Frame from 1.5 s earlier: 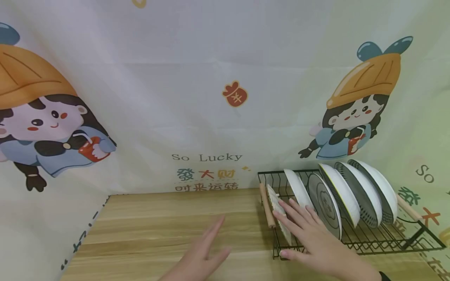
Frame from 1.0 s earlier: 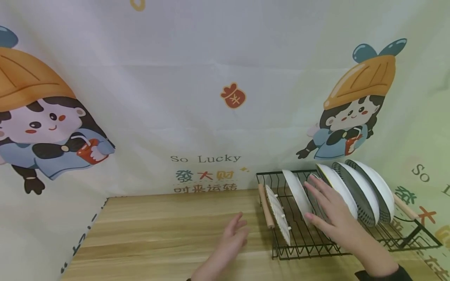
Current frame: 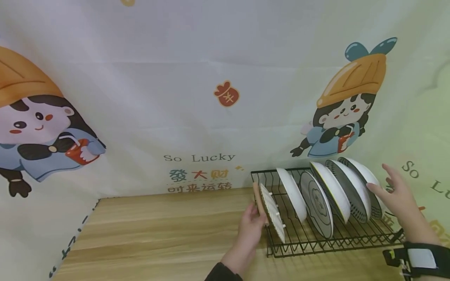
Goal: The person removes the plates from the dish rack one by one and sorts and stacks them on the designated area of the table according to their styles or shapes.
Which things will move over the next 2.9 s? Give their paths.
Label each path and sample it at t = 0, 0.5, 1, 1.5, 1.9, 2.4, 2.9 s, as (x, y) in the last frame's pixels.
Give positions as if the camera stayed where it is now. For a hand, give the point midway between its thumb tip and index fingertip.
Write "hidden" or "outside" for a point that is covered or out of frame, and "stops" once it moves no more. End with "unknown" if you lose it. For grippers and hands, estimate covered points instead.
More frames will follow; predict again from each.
white plate with wavy-line rim: (365, 183) (364, 185) (363, 185) (367, 184) (371, 185) (372, 185) (377, 182)
right hand: (360, 170) (354, 177) (356, 177) (366, 175) (373, 175) (377, 177) (383, 174)

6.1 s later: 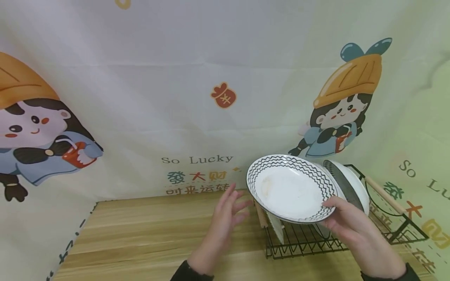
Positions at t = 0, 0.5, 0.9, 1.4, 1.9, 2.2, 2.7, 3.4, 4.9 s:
white plate with wavy-line rim: (292, 189) (266, 205) (254, 210) (239, 207) (215, 206) (211, 214) (211, 220) (213, 224) (213, 225)
left hand: (230, 183) (228, 193) (216, 202) (202, 202) (183, 206) (181, 213) (182, 218) (186, 221) (183, 223)
right hand: (307, 190) (284, 202) (272, 200) (271, 198) (292, 191) (308, 187) (335, 176) (342, 183) (343, 182)

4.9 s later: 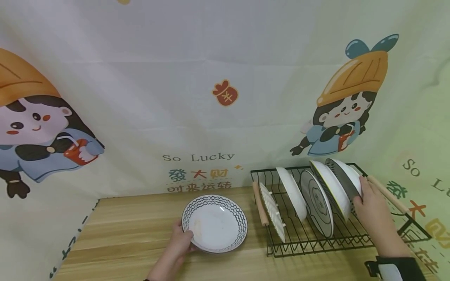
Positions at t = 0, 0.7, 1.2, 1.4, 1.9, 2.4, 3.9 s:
left hand: (184, 221) (183, 223) (182, 226) (182, 226) (183, 221) (181, 209) (252, 200)

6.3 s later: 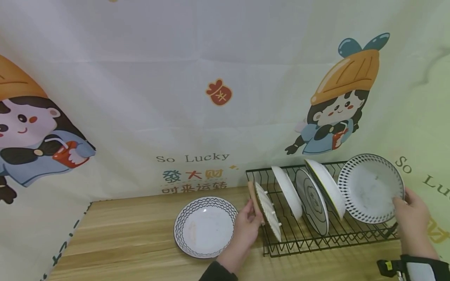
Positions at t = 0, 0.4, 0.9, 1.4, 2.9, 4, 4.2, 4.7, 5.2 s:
white plate with black diamond rim: (371, 188) (378, 188) hidden hidden (293, 188) (261, 210) (257, 210) (252, 209) (237, 205)
left hand: (249, 201) (249, 201) (249, 202) (249, 202) (236, 192) (224, 204) (221, 205) (215, 206) (203, 205)
right hand: (383, 187) (392, 192) unknown

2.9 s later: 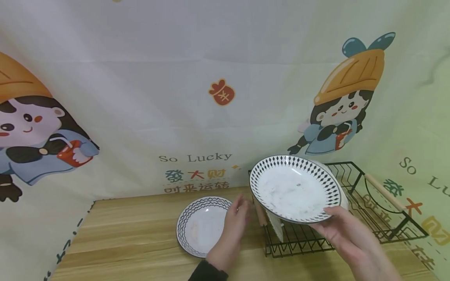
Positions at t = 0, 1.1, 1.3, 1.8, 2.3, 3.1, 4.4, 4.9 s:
white plate with black diamond rim: (295, 189) (263, 210) (260, 210) (254, 210) (239, 205) (221, 206) (205, 221) (204, 225)
yellow-rimmed patterned plate: (335, 182) (335, 182) (335, 182) (335, 182) (335, 182) (328, 187) stops
left hand: (238, 192) (226, 204) (223, 205) (217, 206) (205, 205) (192, 206) (179, 220) (180, 223)
right hand: (315, 193) (283, 212) (281, 210) (278, 206) (289, 198) (320, 188) (324, 190) (324, 190)

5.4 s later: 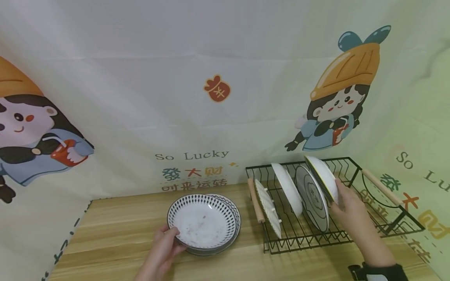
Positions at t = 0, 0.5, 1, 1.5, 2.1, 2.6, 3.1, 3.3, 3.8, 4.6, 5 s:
yellow-rimmed patterned plate: (323, 183) (323, 183) (322, 183) (322, 182) (322, 183) (322, 182) (322, 182) (322, 182) (324, 182) (331, 183) (340, 184)
left hand: (174, 221) (171, 219) (169, 221) (175, 222) (179, 223) (172, 215) (190, 200) (208, 198) (238, 200) (249, 201) (250, 201)
right hand: (322, 186) (322, 186) (322, 186) (322, 187) (322, 186) (322, 186) (322, 186) (322, 186) (325, 185) (333, 183) (345, 183)

